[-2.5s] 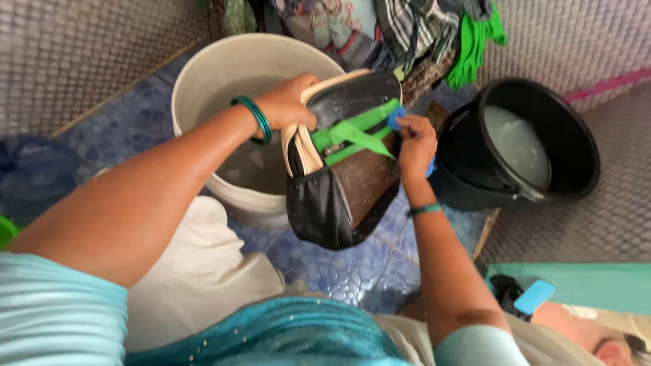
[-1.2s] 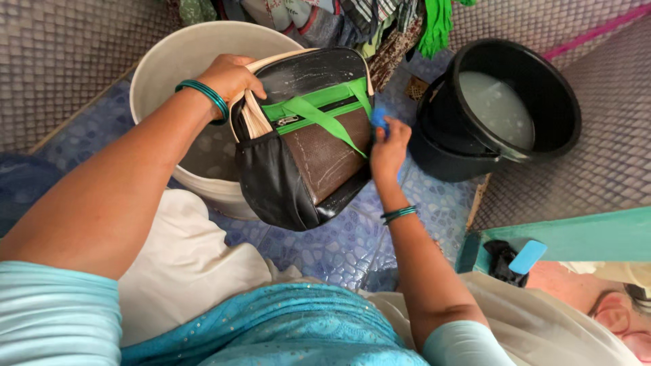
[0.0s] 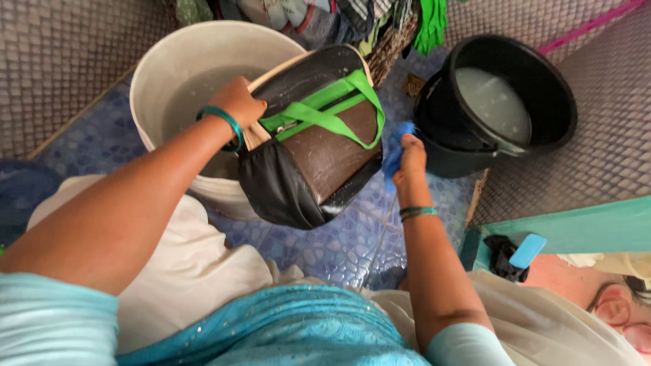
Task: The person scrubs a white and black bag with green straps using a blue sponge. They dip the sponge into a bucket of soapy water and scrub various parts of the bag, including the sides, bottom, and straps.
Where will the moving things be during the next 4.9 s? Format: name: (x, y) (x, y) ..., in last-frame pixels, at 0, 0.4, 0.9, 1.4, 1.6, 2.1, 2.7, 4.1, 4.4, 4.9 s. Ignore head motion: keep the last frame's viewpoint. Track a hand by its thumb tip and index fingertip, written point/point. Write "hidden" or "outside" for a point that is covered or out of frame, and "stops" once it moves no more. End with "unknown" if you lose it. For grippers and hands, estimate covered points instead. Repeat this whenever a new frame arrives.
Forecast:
blue mesh scrubbing sponge: (398, 150) (426, 123) (402, 115) (405, 120) (400, 121) (401, 128) (381, 134) (385, 112) (385, 89) (409, 100)
left hand: (265, 104)/(249, 87) (266, 105)/(278, 97) (270, 98)/(295, 93) (304, 124)/(294, 114) (304, 116)/(286, 121) (301, 121)/(293, 113) (297, 101)/(287, 104) (284, 112)/(282, 114) (292, 113)/(293, 113) (296, 127)/(310, 123)
right hand: (404, 136)/(403, 136) (430, 116)/(435, 114) (388, 114)/(402, 110) (412, 90)/(405, 92) (409, 96)/(404, 96) (407, 101)/(402, 103) (373, 138)/(371, 126) (376, 103)/(375, 100) (373, 85)/(379, 87) (394, 93)/(391, 91)

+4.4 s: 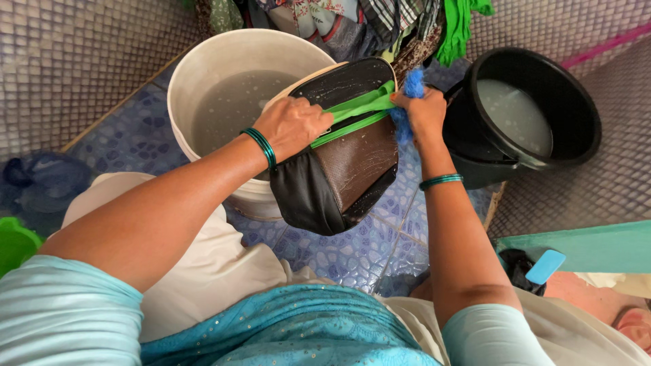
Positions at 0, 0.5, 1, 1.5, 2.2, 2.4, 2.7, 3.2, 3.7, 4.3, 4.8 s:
blue mesh scrubbing sponge: (408, 102) (432, 114) (404, 131) (409, 137) (406, 142) (435, 143) (355, 137) (391, 131) (418, 103) (392, 115) (358, 130)
left hand: (318, 123)/(318, 123) (321, 137)/(334, 134) (331, 122)/(321, 132) (336, 133)/(327, 125) (329, 135)/(319, 139) (329, 136)/(317, 141) (333, 136)/(322, 140) (329, 144)/(319, 147) (331, 133)/(317, 138) (323, 135)/(314, 138) (320, 133)/(312, 137)
right hand: (396, 97)/(402, 99) (418, 107)/(414, 105) (391, 119)/(396, 118) (405, 122)/(409, 117) (395, 128)/(399, 125) (440, 114)/(440, 119) (360, 140)/(365, 132) (386, 131)/(388, 121) (422, 107)/(419, 110) (377, 115)/(386, 108) (359, 127)/(362, 123)

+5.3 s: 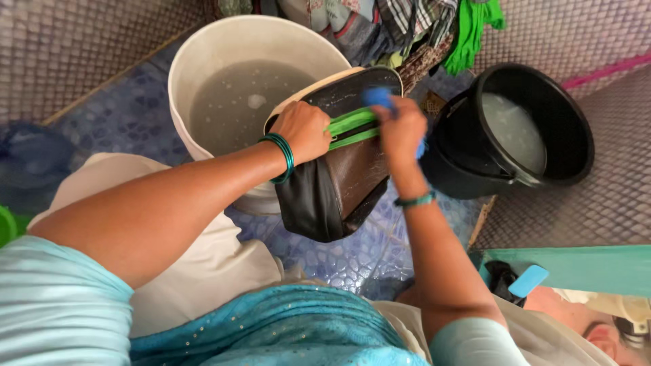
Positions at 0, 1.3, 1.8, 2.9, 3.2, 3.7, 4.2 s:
black, brown and white bag with green straps: (334, 149) (338, 154) (356, 139) (350, 118) (350, 122) (349, 122) (345, 119)
blue mesh scrubbing sponge: (387, 107) (402, 168) (412, 184) (380, 165) (425, 103) (422, 102) (399, 93)
left hand: (325, 131)/(318, 134) (325, 130)/(316, 132) (322, 115)/(316, 108) (368, 163)/(375, 129) stops
right hand: (372, 113)/(382, 105) (404, 160)/(409, 153) (433, 165)/(405, 154) (378, 187)/(377, 163) (422, 117)/(423, 99) (419, 109)/(421, 93) (399, 102)/(398, 90)

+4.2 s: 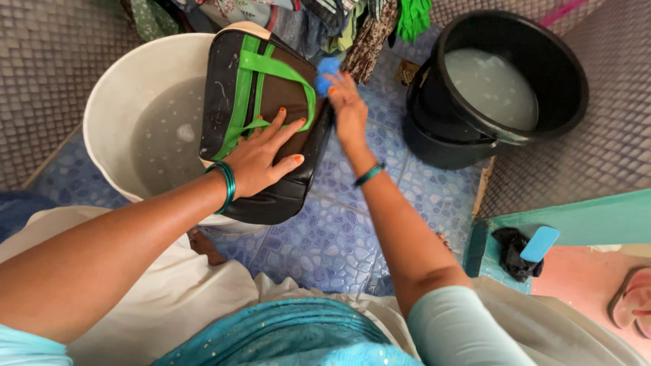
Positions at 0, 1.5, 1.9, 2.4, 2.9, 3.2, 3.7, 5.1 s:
black, brown and white bag with green straps: (267, 120) (256, 126) (261, 131) (262, 137) (263, 136) (264, 140) (266, 135) (274, 134)
blue mesh scrubbing sponge: (329, 76) (281, 99) (244, 93) (277, 65) (289, 90) (307, 99) (286, 95) (293, 85)
left hand: (302, 164)/(301, 122) (216, 119)/(218, 93) (232, 125)/(230, 94) (232, 128)/(226, 92) (232, 128)/(226, 92) (232, 129)/(228, 93) (237, 127)/(229, 89) (245, 131)/(237, 92)
right hand: (330, 86)/(328, 73) (276, 107)/(252, 71) (237, 106)/(219, 79) (274, 60)/(276, 56) (289, 95)/(291, 74) (299, 101)/(301, 88) (269, 106)/(289, 75) (269, 95)/(296, 65)

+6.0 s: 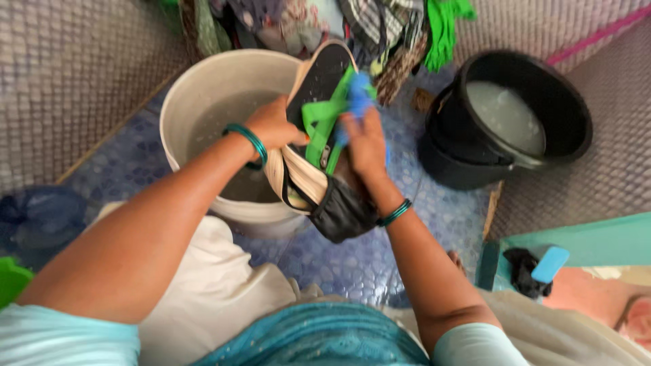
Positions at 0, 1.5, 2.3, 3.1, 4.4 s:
black, brown and white bag with green straps: (325, 144) (329, 147) (434, 133) (395, 149) (333, 134)
blue mesh scrubbing sponge: (359, 104) (338, 124) (455, 172) (454, 138) (438, 131)
left hand: (305, 142)/(293, 108) (303, 138)/(296, 112) (414, 155)/(417, 124) (340, 76)/(343, 72) (280, 110)/(274, 92)
right hand: (346, 117)/(358, 99) (321, 154)/(331, 125) (484, 157)/(456, 132) (473, 156)/(460, 136) (419, 161)/(432, 123)

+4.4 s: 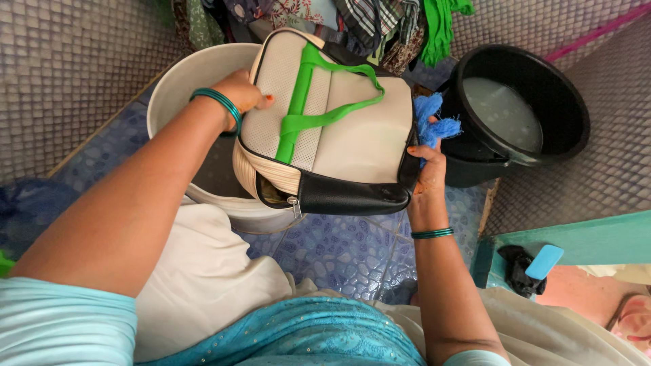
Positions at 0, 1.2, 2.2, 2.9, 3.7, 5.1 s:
black, brown and white bag with green straps: (328, 124) (327, 126) (321, 129) (316, 130) (323, 129) (321, 132)
blue mesh scrubbing sponge: (432, 122) (397, 151) (392, 156) (377, 119) (446, 109) (452, 163)
light blue soap bar: (544, 261) (544, 261) (544, 261) (544, 261) (544, 261) (471, 142)
left hand: (274, 99)/(268, 82) (327, 137)/(316, 100) (339, 153)/(314, 104) (339, 151)/(313, 101) (340, 150)/(324, 99) (344, 159)/(338, 109)
right hand: (413, 152)/(427, 114) (382, 168)/(371, 156) (384, 162)/(378, 160) (370, 117)/(377, 107) (445, 109)/(446, 109) (453, 142)/(475, 140)

